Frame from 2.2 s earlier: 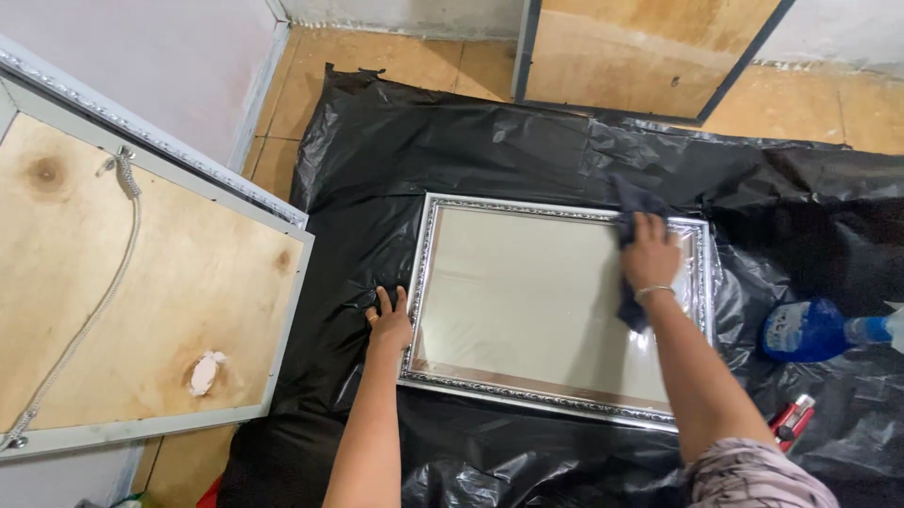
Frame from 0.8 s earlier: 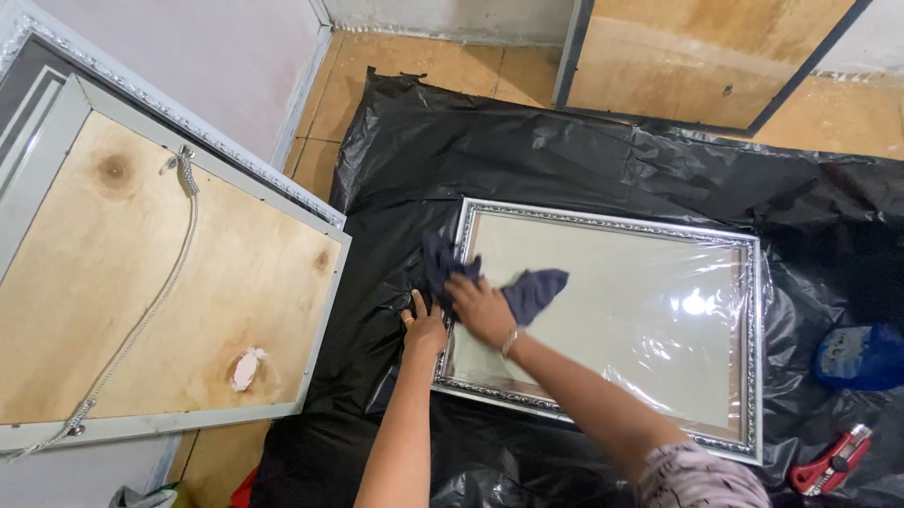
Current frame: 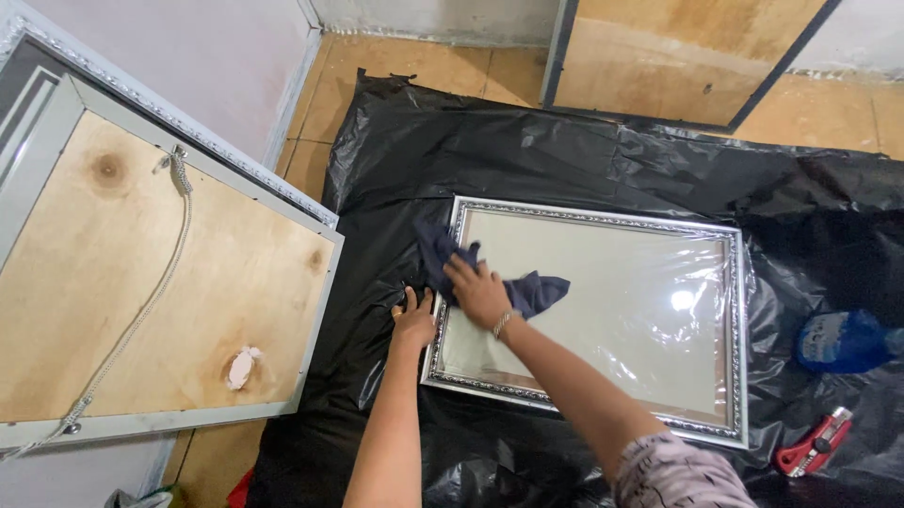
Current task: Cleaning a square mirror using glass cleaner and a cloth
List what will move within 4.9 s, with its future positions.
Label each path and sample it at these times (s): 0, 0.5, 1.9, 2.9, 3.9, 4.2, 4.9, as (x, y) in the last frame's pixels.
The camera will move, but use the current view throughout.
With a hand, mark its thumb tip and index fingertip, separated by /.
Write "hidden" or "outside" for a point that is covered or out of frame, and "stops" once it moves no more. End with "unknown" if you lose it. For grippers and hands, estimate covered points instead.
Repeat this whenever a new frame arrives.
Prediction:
dark blue cloth: (484, 277) (485, 297) (573, 383) (656, 404) (715, 409) (669, 405) (732, 380)
left hand: (431, 317)/(427, 291) (416, 320)/(421, 288) (428, 314)/(421, 285) (448, 306)/(417, 286) (450, 300)/(419, 284) (448, 301)/(417, 284) (444, 318)/(406, 297)
right hand: (456, 288)/(444, 265) (454, 303)/(444, 283) (562, 416)/(540, 405) (661, 445)/(640, 431) (708, 444)/(694, 429) (643, 438)/(632, 415) (712, 407)/(715, 374)

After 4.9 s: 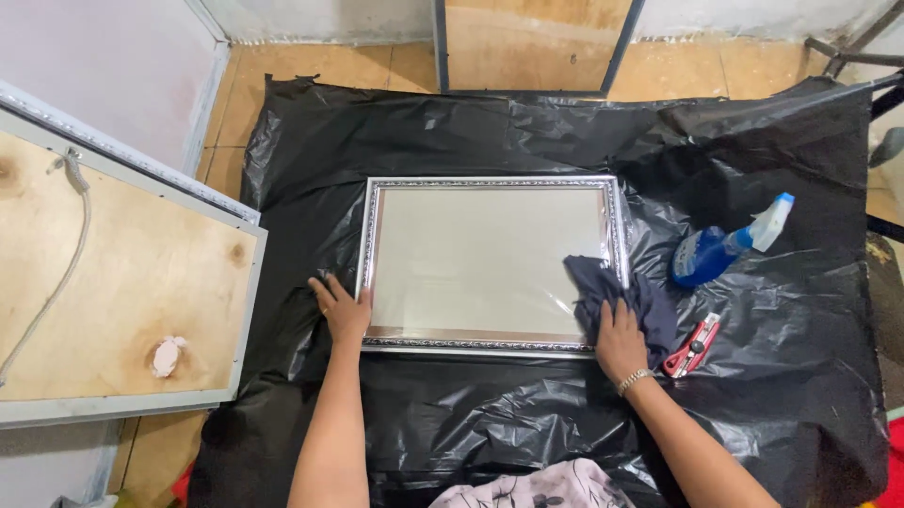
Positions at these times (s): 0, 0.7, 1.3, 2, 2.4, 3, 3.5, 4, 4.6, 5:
dark blue cloth: (619, 303) (613, 243) (625, 284) (613, 221) (629, 291) (619, 261) (606, 255) (607, 189) (605, 306) (585, 237)
left hand: (367, 291)/(329, 276) (370, 293)/(348, 277) stops
right hand: (607, 330)/(606, 302) (586, 241)/(614, 220) (595, 286)/(614, 258) (593, 218)/(602, 193) (606, 315)/(612, 282) (631, 269)/(627, 234) (598, 292)/(606, 257) (588, 205)/(601, 175) (594, 333)/(599, 307) (573, 258)/(575, 233)

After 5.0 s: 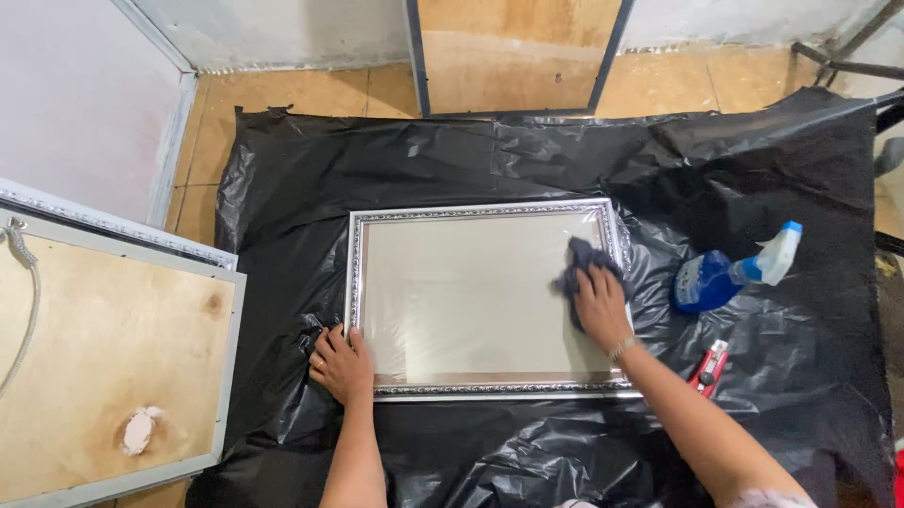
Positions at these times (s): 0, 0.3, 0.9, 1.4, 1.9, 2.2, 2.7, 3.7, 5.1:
dark blue cloth: (589, 272) (592, 230) (544, 351) (564, 233) (507, 318) (493, 336) (513, 220) (460, 240) (447, 228)
right hand: (577, 295)/(578, 269) (566, 238)/(577, 207) (543, 387)/(530, 362) (546, 234)/(551, 212) (497, 347)/(482, 321) (488, 359)/(473, 344) (493, 242)/(495, 214) (465, 258)/(450, 237) (437, 248)/(431, 221)

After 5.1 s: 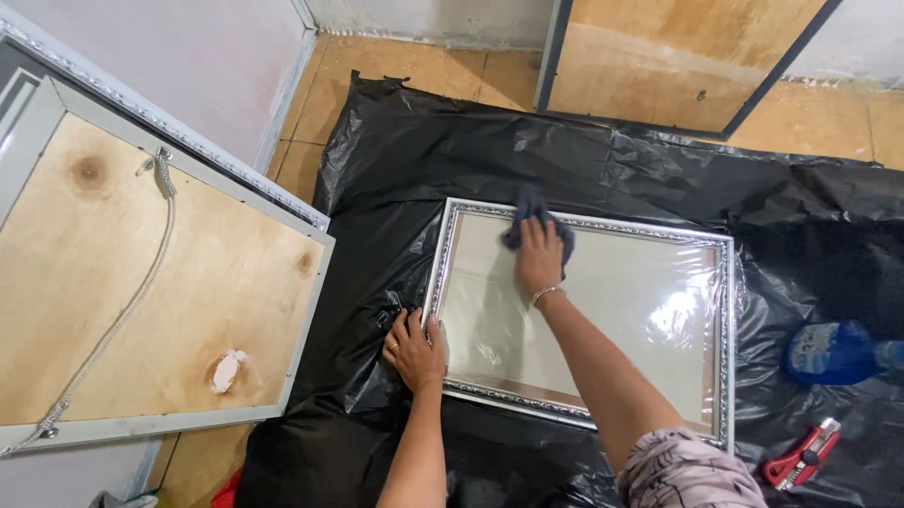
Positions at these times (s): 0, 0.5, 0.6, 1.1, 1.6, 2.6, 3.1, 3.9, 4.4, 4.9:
dark blue cloth: (535, 230) (476, 354) (469, 346) (497, 219) (470, 292) (686, 388) (696, 282) (597, 242) (481, 230) (475, 347)
right hand: (519, 249)/(520, 220) (461, 389)/(445, 364) (459, 369)/(444, 355) (487, 236)/(482, 209) (459, 313)/(444, 296) (679, 418)/(673, 394) (690, 309)/(695, 293) (582, 258)/(581, 239) (464, 252)/(463, 224) (455, 375)/(446, 363)

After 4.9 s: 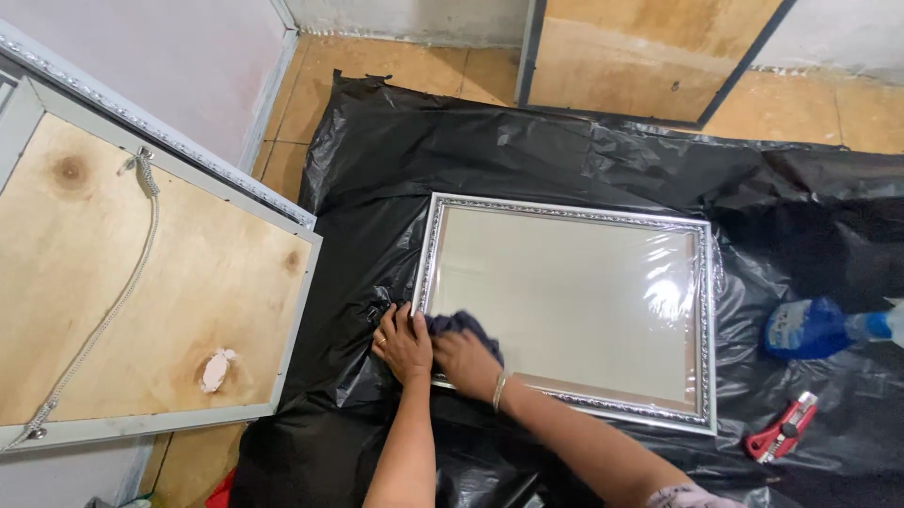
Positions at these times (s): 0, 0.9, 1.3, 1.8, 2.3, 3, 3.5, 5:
dark blue cloth: (462, 339) (622, 319) (454, 304) (594, 287) (595, 275) (553, 259) (626, 250) (607, 239)
right hand: (443, 367)/(434, 356) (604, 349)/(602, 320) (445, 331)/(433, 309) (581, 319)/(583, 290) (571, 295)/(585, 273) (549, 286)/(543, 265) (607, 274)/(616, 252) (583, 257)/(603, 231)

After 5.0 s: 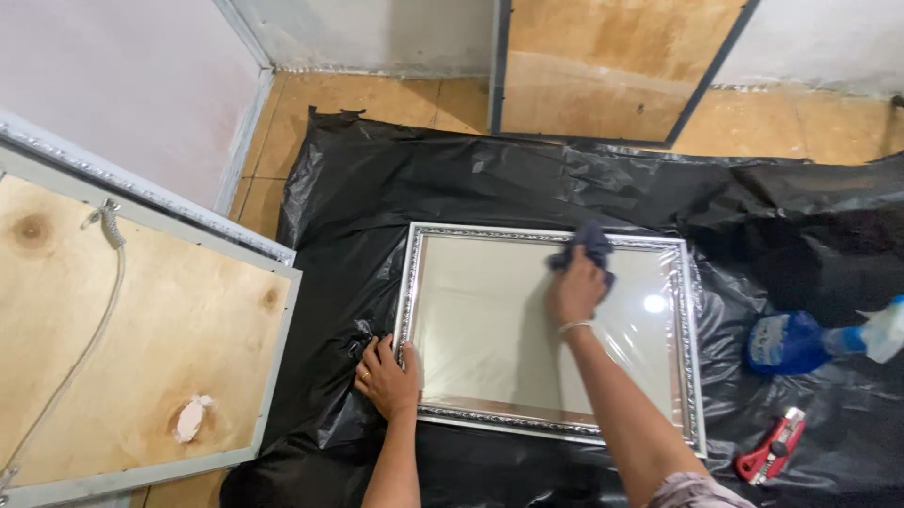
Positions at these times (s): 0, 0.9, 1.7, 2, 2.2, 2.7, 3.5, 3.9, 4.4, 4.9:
dark blue cloth: (585, 254) (444, 378) (526, 359) (530, 373) (516, 361) (485, 366) (418, 347) (562, 352) (584, 353) (443, 328)
left hand: (408, 346)/(390, 339) (407, 349)/(389, 341) (562, 381)/(557, 362) (556, 407)/(543, 372) (517, 393)/(522, 367) (502, 378)/(487, 369) (442, 368)/(423, 352) (581, 386)/(570, 359) (578, 385)/(584, 366) (473, 343)/(450, 331)
right hand: (563, 273)/(581, 246) (445, 412)/(427, 390) (561, 382)/(559, 355) (674, 409)/(680, 389) (680, 413)/(691, 381) (686, 401)/(702, 378) (701, 396)/(702, 383) (702, 398)/(704, 384) (700, 389)/(701, 379) (695, 383)/(704, 374)

